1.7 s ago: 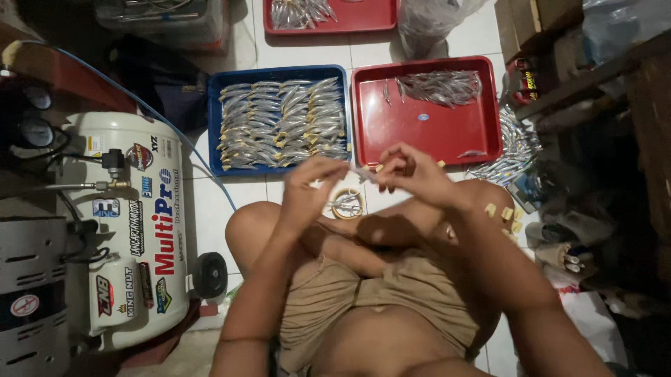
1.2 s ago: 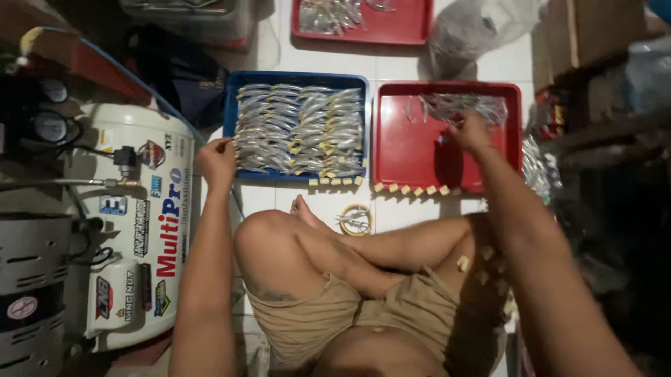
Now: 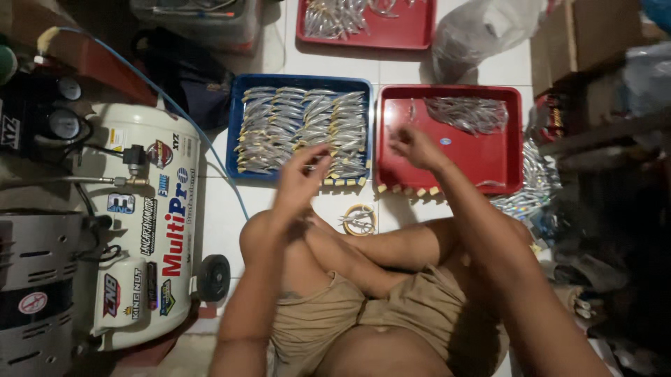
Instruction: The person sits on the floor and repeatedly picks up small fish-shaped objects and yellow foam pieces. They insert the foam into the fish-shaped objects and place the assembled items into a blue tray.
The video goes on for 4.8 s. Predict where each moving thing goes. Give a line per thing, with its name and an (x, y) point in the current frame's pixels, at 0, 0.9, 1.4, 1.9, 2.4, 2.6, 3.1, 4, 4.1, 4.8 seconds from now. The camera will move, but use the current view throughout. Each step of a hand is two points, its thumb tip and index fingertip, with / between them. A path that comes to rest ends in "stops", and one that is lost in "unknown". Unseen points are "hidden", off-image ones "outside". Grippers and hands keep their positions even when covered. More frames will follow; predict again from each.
silver fish lure: (394, 137) (422, 254) (425, 246) (427, 245) (399, 234) (403, 233) (404, 234) (410, 241) (410, 239) (412, 255)
left hand: (330, 161)/(330, 146) (416, 247)/(427, 252) (414, 248)/(427, 252) (414, 244)/(420, 232) (391, 230)/(403, 226) (394, 232)/(405, 227) (396, 235)/(408, 231) (406, 253)/(407, 241) (404, 250)/(405, 239) (406, 246)/(420, 245)
right hand: (389, 145)/(394, 139) (428, 257)/(455, 236) (453, 237)/(481, 221) (434, 249)/(462, 227) (464, 257)/(485, 247) (480, 261)/(480, 239) (481, 266)/(481, 248) (420, 257)/(436, 235) (416, 257)/(437, 227) (439, 235)/(446, 223)

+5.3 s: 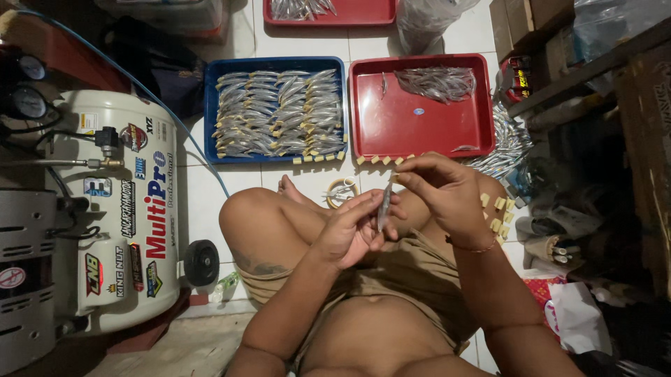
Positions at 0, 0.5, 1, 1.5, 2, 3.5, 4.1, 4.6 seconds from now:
silver fish lure: (385, 205) (384, 207) (380, 207) (384, 210) (376, 182) (375, 187) stops
small yellow foam piece: (394, 177) (390, 181) (388, 180) (393, 185) (384, 165) (391, 170) stops
left hand: (378, 196)/(395, 198) (379, 195)/(393, 198) (378, 195)/(390, 200) (381, 197)/(388, 199) (375, 182)/(378, 174) (386, 192)/(385, 185) (386, 194)/(385, 188) (386, 187)/(381, 178)
right hand: (395, 176)/(397, 165) (386, 178)/(389, 170) (379, 178)/(383, 165) (392, 186)/(411, 144) (388, 182)/(400, 167) (416, 160)/(442, 147) (404, 168)/(417, 146) (395, 178)/(420, 159)

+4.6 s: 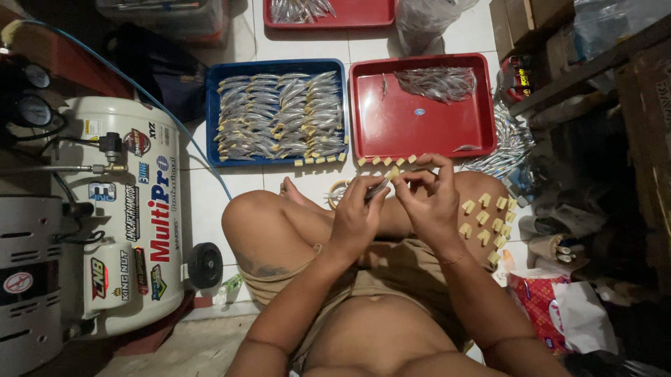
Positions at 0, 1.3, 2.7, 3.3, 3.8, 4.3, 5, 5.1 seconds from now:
silver fish lure: (376, 190) (381, 188) (376, 202) (378, 189) (380, 191) (251, 116) (225, 124) (226, 125)
left hand: (386, 189)/(381, 181) (389, 192)/(385, 184) (377, 185)/(389, 192) (372, 179)/(383, 176) (373, 183)/(374, 178) (259, 110)/(259, 103) (214, 123)/(213, 120) (220, 126)/(216, 121)
right hand: (396, 180)/(421, 161) (394, 169)/(411, 154) (398, 170)/(403, 133) (402, 176)/(418, 159) (386, 196)/(397, 174) (384, 105)/(379, 92) (388, 102)/(384, 100) (386, 100)/(382, 99)

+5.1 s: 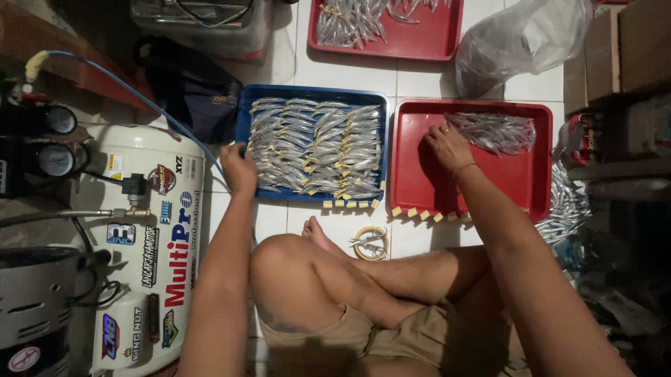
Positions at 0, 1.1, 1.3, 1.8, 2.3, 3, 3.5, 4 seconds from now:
silver fish lure: (432, 142) (429, 289) (436, 297) (437, 300) (435, 286) (415, 260) (426, 272) (435, 291)
small yellow foam piece: hidden hidden hidden hidden hidden hidden (484, 317) (477, 288)
left hand: (248, 153)/(244, 147) (434, 306)/(446, 302) (440, 321)/(451, 313) (443, 336)/(453, 328) (443, 325)/(451, 313) (418, 281)/(428, 268) (429, 299)/(445, 284) (439, 321)/(456, 320)
right hand: (430, 141)/(425, 138) (443, 345)/(467, 351) (461, 366)/outside (456, 365)/(512, 361) (475, 318)/(511, 291) (518, 296)/(537, 286) (485, 337)/(486, 319) (481, 313)/(492, 289)

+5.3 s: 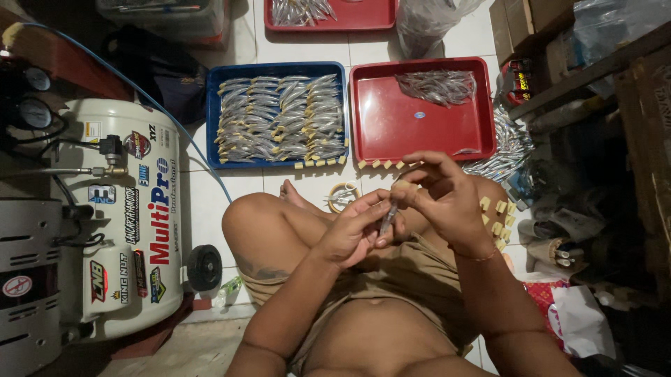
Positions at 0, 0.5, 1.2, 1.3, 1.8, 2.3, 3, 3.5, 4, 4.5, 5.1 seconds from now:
silver fish lure: (389, 217) (376, 185) (371, 190) (370, 193) (373, 189) (376, 191) (373, 190) (379, 188) (381, 186) (382, 191) (373, 205)
small yellow foam piece: (402, 191) (384, 170) (386, 170) (385, 171) (385, 174) (391, 179) (391, 175) (393, 182) (393, 175) (391, 169) (391, 180)
left hand: (388, 202)/(397, 200) (379, 188)/(380, 180) (387, 189)/(379, 179) (389, 191)/(381, 183) (383, 192)/(381, 184) (386, 198)/(385, 190) (388, 192)/(380, 183) (382, 193)/(382, 185) (386, 194)/(385, 186) (378, 185)/(382, 183) (373, 186)/(387, 195)
right hand: (394, 193)/(405, 155) (399, 187)/(416, 158) (397, 175)/(402, 169) (395, 172)/(400, 168) (396, 177)/(418, 148) (397, 175)/(410, 149) (392, 179)/(415, 157) (390, 182)/(420, 164) (393, 166)/(413, 151) (387, 177)/(414, 141) (408, 157)/(404, 131)

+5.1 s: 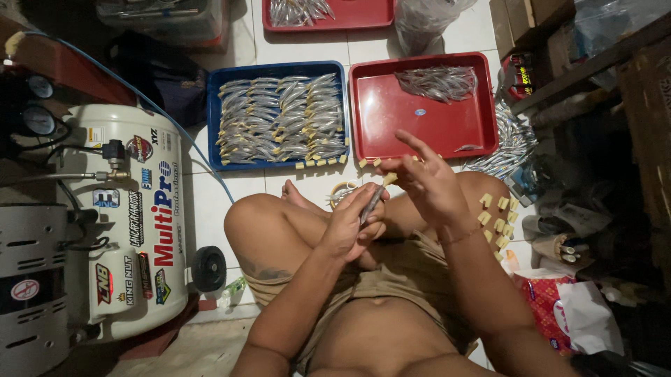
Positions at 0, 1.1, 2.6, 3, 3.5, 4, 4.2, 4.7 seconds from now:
silver fish lure: (371, 204) (376, 189) hidden hidden hidden hidden hidden hidden
silver fish lure: hidden hidden (390, 86) (375, 157) (396, 199) (394, 198) (400, 194) (411, 192)
small yellow foam piece: (389, 179) (372, 169) hidden hidden hidden hidden hidden hidden
left hand: (371, 185)/(386, 194) (366, 168)/(376, 164) (231, 107)/(233, 110) (385, 159)/(384, 141) (398, 199)/(397, 185) (394, 205)/(394, 193) (396, 200)/(399, 193) (405, 196)/(408, 189)
right hand: (405, 156)/(400, 130) (379, 195)/(384, 175) (387, 87)/(391, 94) (380, 156)/(366, 150) (398, 194)/(394, 182) (406, 197)/(439, 188) (409, 181)/(442, 174) (421, 174)/(449, 168)

